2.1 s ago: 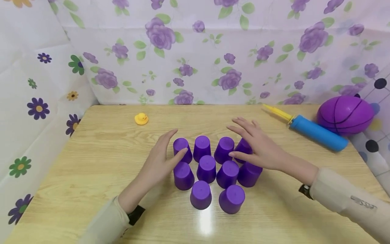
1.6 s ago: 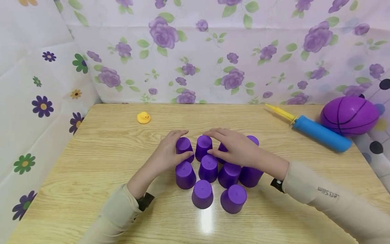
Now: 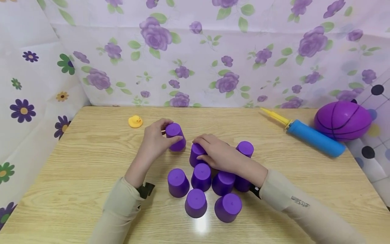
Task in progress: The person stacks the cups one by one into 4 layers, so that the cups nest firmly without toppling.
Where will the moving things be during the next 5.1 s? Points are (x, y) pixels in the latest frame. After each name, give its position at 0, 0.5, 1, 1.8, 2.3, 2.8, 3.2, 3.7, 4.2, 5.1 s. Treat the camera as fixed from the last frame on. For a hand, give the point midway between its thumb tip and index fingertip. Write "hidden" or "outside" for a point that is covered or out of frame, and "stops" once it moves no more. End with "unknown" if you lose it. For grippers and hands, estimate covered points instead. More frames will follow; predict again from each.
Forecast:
purple plastic cup: (175, 137) (186, 131) (186, 134) stops
purple plastic cup: (197, 155) (200, 153) (200, 154) (199, 157) (207, 138) (212, 123) (209, 118) (203, 126) (199, 131) (198, 134)
left hand: (177, 130) (185, 124) (186, 126) (185, 125) (182, 122) (211, 149) (220, 157) (221, 156) (222, 149) (222, 155)
right hand: (193, 148) (194, 149) (194, 149) (194, 150) (203, 131) (211, 118) (210, 112) (203, 120) (198, 126) (198, 130)

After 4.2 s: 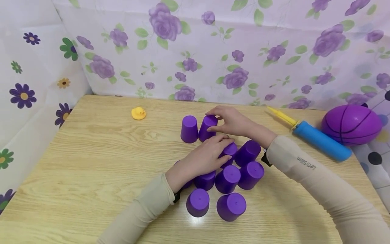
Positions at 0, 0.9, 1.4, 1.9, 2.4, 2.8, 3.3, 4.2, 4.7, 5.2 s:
purple plastic cup: (229, 153) (228, 156) (228, 157) (229, 158) (231, 152) (232, 142) (228, 132) (229, 128) (227, 130) (227, 132)
purple plastic cup: (247, 153) (247, 153) (247, 153) (247, 153) (247, 153) (247, 153) (253, 155) (253, 155) stops
left hand: (229, 148) (229, 153) (231, 153) (231, 155) (232, 145) (230, 134) (227, 126) stops
right hand: (204, 123) (204, 126) (219, 120) (233, 122) (243, 133) (242, 141) (244, 149) (245, 149) (247, 149) (249, 149)

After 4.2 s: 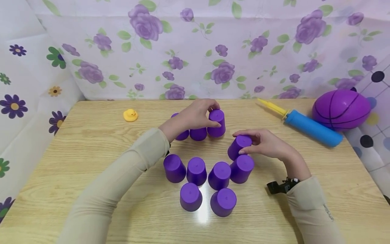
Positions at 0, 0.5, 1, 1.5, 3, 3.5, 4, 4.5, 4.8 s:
purple plastic cup: (239, 147) (241, 147) (242, 146) (242, 146) (241, 132) (236, 129) stops
left hand: (217, 118) (216, 119) (217, 121) (217, 121) (175, 169) stops
right hand: (233, 142) (235, 143) (237, 143) (238, 142) (237, 128) (233, 126) (231, 128) (235, 122) (239, 119)

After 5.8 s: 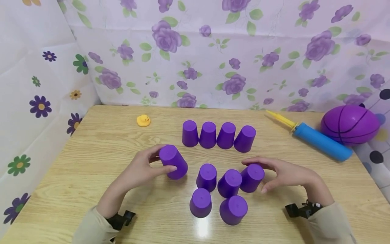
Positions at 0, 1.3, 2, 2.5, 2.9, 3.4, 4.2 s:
purple plastic cup: (174, 162) (190, 114) (198, 114) stops
left hand: (173, 157) (188, 108) (195, 109) (197, 111) (197, 112) (197, 113) (201, 130)

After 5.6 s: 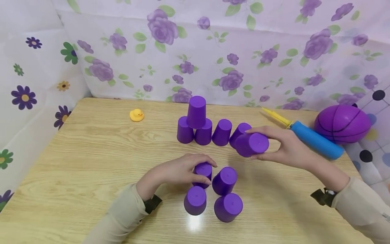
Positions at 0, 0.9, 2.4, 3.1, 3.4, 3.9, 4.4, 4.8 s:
purple plastic cup: (252, 144) (236, 116) (214, 114) (221, 111) stops
purple plastic cup: (202, 174) (201, 175) (201, 175) (202, 174) (202, 175) (201, 164) (202, 155) (207, 150)
left hand: (210, 173) (206, 173) (204, 174) (205, 174) (204, 174) (201, 164) (200, 153) (204, 145)
right hand: (247, 146) (233, 115) (211, 108) (226, 135) (222, 165) (218, 181) stops

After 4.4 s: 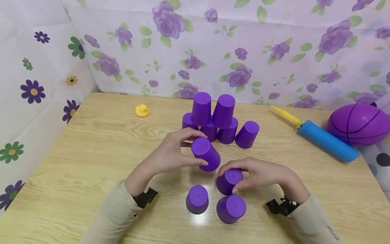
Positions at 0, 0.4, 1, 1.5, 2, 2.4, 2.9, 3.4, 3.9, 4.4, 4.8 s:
purple plastic cup: (206, 154) (211, 149) (241, 131) (258, 119) (259, 118) (254, 116) (250, 114) (247, 113) stops
left hand: (204, 151) (208, 144) (240, 127) (261, 116) (262, 115) (257, 112) (252, 111) (251, 109) (252, 106) (223, 115) (216, 167)

